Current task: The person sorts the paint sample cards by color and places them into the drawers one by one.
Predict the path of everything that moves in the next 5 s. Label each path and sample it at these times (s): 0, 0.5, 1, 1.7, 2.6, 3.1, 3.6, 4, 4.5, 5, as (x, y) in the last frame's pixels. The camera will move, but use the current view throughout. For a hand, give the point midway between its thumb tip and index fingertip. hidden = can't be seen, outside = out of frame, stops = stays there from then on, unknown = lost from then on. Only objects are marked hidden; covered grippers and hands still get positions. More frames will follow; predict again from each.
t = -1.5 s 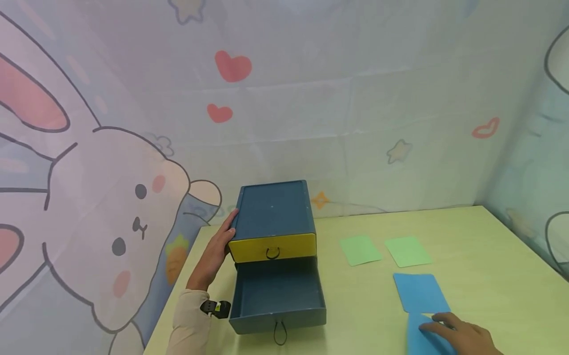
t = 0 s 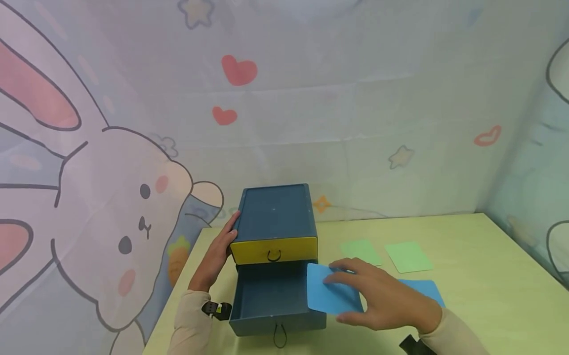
blue paint sample card: (334, 290) (296, 289) (285, 286) (287, 291) (288, 293) (286, 288) stops
blue paint sample card: (425, 293) (425, 293) (425, 293) (425, 293) (425, 293) (425, 293) (425, 293) (425, 293) (412, 295) (417, 302)
right hand: (325, 292) (291, 289) (278, 287) (278, 289) (281, 288) (290, 287) (343, 266) (378, 285) (404, 293) (404, 300)

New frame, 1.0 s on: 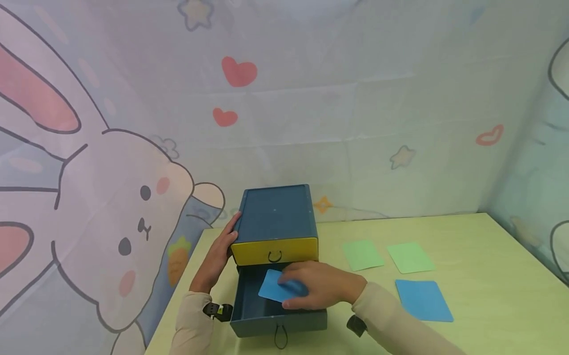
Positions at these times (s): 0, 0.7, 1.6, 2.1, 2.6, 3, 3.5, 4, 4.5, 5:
blue paint sample card: (424, 300) (424, 300) (424, 300) (424, 300) (424, 300) (424, 300) (414, 296) (419, 304) (408, 303) (384, 301)
right hand: (279, 287) (279, 290) (282, 289) (290, 288) (343, 266) (380, 286) (406, 294) (406, 301) (397, 303) (374, 301)

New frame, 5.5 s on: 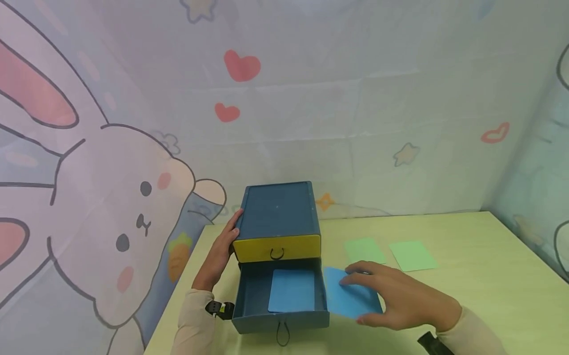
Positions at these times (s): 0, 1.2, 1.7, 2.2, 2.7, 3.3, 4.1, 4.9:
dark blue drawer: (266, 304) (266, 304) (266, 304) (266, 304) (266, 304) (266, 304) (281, 312) (279, 292)
blue paint sample card: (352, 294) (285, 288) (289, 289) (289, 289) (289, 288) (292, 283) stops
right hand: (342, 294) (279, 286) (286, 287) (284, 283) (280, 282) (280, 329) (273, 328) (271, 305)

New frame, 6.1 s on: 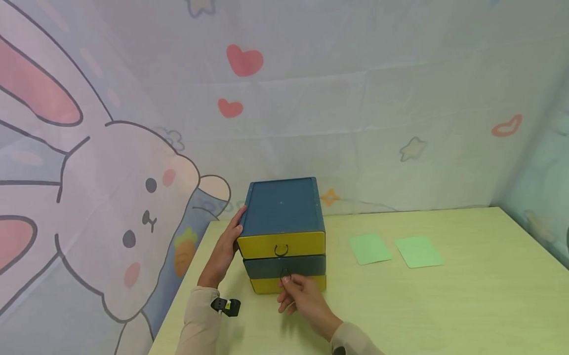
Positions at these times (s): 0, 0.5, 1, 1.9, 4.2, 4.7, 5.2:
yellow drawer: (276, 286) (276, 286) (276, 286) (289, 285) hidden hidden (288, 319)
right hand: (278, 275) (279, 282) (284, 289) (284, 284) unknown

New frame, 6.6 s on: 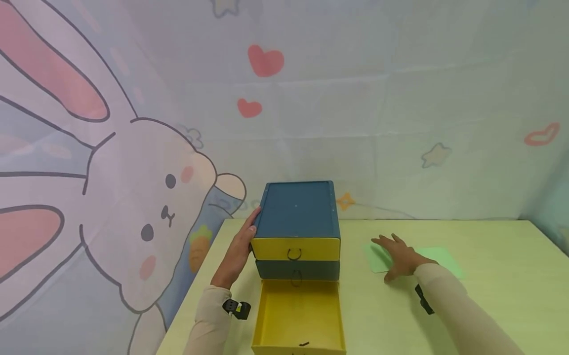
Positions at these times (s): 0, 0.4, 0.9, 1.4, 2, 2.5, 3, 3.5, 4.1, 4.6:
green paint sample card: (381, 258) (384, 258) (391, 269) (382, 279) (344, 319) (309, 322) (303, 314) (309, 319) stops
right hand: (370, 256) (374, 255) (376, 265) (366, 274) (330, 312) (296, 315) (293, 309) (299, 317) (302, 318) (350, 287)

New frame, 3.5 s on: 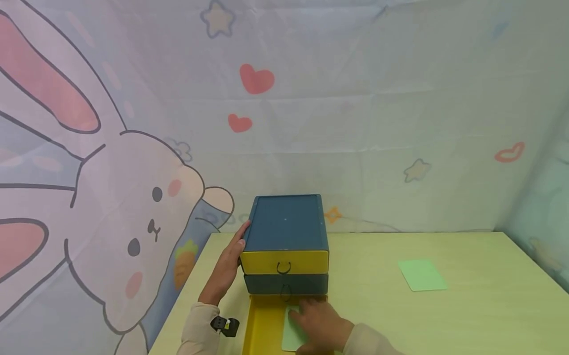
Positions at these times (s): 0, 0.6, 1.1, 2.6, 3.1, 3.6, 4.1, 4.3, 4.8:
green paint sample card: (423, 275) (423, 275) (423, 275) (422, 280) (422, 281) (423, 281) (431, 292) (431, 295) (408, 298)
right hand: (290, 327) (295, 327) (341, 292) (413, 283) (414, 280) (413, 278) (415, 282) (413, 284) (392, 288)

